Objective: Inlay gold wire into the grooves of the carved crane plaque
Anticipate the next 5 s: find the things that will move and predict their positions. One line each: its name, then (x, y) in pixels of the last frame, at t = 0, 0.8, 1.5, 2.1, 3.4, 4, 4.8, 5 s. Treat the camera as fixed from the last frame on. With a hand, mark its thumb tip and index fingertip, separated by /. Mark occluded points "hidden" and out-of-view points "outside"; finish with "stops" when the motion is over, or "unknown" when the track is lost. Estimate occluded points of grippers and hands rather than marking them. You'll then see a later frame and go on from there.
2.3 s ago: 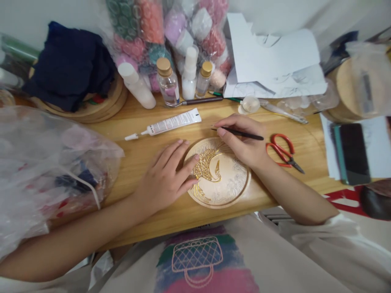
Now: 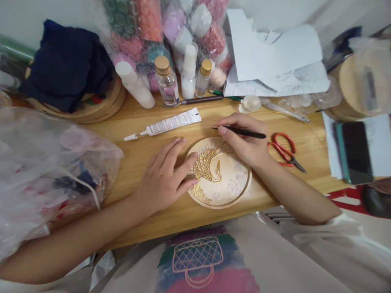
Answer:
black tweezers: (239, 131) (240, 130) (242, 129) (241, 128) (242, 128) (243, 127) (243, 140) (226, 157)
left hand: (194, 175)/(195, 156) (195, 177)/(197, 156) (198, 183)/(197, 158) (199, 182)/(196, 153) (197, 180)/(198, 158) (196, 180)/(198, 158) (196, 178)/(197, 156) (186, 166)/(189, 154)
right hand: (218, 127)/(216, 129) (219, 125)/(216, 128) (219, 124)/(217, 127) (219, 123)/(217, 126) (219, 121)/(219, 126) (220, 123)/(219, 126) (219, 140)/(215, 133) (209, 160)/(203, 148)

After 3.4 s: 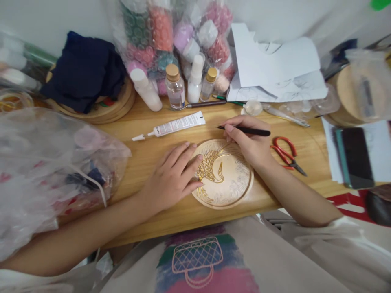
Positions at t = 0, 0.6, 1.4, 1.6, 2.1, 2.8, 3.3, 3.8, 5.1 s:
black tweezers: (244, 130) (246, 129) (243, 141) (226, 157) (215, 173) (269, 123) (290, 135) (271, 135) (259, 135)
left hand: (200, 181)/(201, 159) (200, 180)/(202, 159) (200, 178)/(201, 157) (191, 166)/(194, 154) (195, 172)/(194, 174) (178, 135)/(177, 159) (163, 191)/(141, 206) outside/(120, 287) (198, 191)/(190, 174)
right hand: (223, 124)/(223, 128) (224, 125)/(223, 128) (222, 142)/(219, 135) (212, 160)/(208, 148) (205, 179)/(199, 175) (243, 119)/(237, 123) (258, 118)/(242, 123) (244, 117)/(236, 124) (262, 138)/(248, 141)

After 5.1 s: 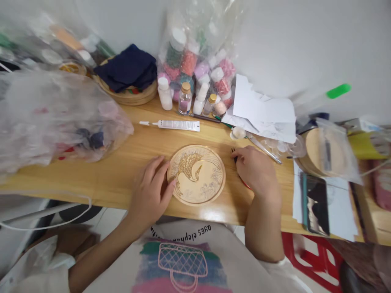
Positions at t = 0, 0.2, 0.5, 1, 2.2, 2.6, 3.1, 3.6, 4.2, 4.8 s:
black tweezers: (236, 152) hidden hidden hidden (250, 160) stops
thin gold wire: hidden hidden (267, 174) (268, 173) hidden (219, 159) (213, 151) stops
left hand: (173, 180)/(172, 163) (172, 180)/(173, 162) (173, 179)/(171, 163) (173, 179)/(170, 165) (169, 178)/(173, 162) (161, 175)/(166, 162) (184, 189)/(183, 166) (193, 184)/(190, 158) stops
right hand: (239, 158)/(229, 157) (228, 148)/(223, 144) (214, 152)/(211, 152) (214, 148)/(208, 149) unknown

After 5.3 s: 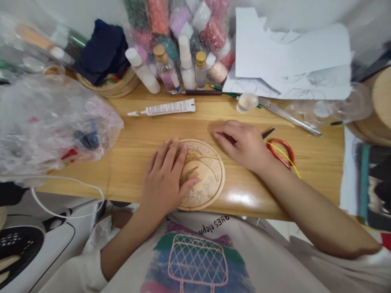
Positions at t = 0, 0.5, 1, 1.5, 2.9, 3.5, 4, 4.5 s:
left hand: (197, 174)/(189, 144) (194, 173)/(184, 142) (196, 175)/(188, 147) (195, 174)/(186, 147) (197, 175)/(197, 151) (199, 177)/(202, 155) stops

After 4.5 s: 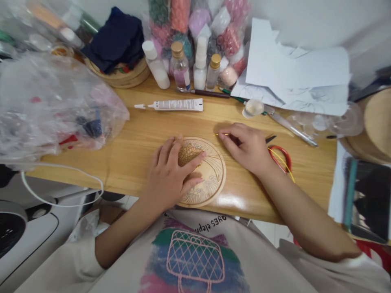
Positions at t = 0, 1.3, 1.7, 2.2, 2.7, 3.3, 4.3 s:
round wooden crane plaque: (197, 172) (197, 172) (197, 172) (195, 170) (194, 170) (189, 170) (188, 166)
thin gold wire: (224, 133) (221, 134) (219, 135) (218, 134) (218, 133) (216, 130) (200, 135)
left hand: (199, 175)/(204, 154) (182, 182)/(180, 150) (182, 182)/(178, 151) (186, 182)/(179, 148) (181, 177)/(171, 143) (169, 117)/(174, 115) (187, 126)/(189, 130)
right hand: (221, 136)/(216, 137) (222, 136)/(216, 138) (221, 135)/(217, 138) (221, 135)/(217, 139) (221, 134)/(217, 136) (212, 129)/(214, 134) (198, 132)/(206, 137)

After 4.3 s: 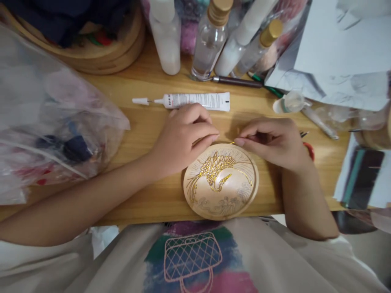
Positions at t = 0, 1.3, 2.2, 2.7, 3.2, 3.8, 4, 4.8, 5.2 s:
thin gold wire: (233, 143) (226, 146) (227, 144) (222, 147) (219, 149) (222, 153) stops
left hand: (218, 134)/(218, 138) (222, 142)/(213, 148) (221, 145)/(214, 149) (220, 145)/(212, 151) (213, 147)/(206, 157) (219, 154)/(215, 158) stops
right hand: (234, 141)/(239, 144) (229, 148)/(221, 149) (231, 146)/(228, 146) (225, 148)/(223, 149) (224, 150)/(220, 151) (224, 152)/(225, 153) stops

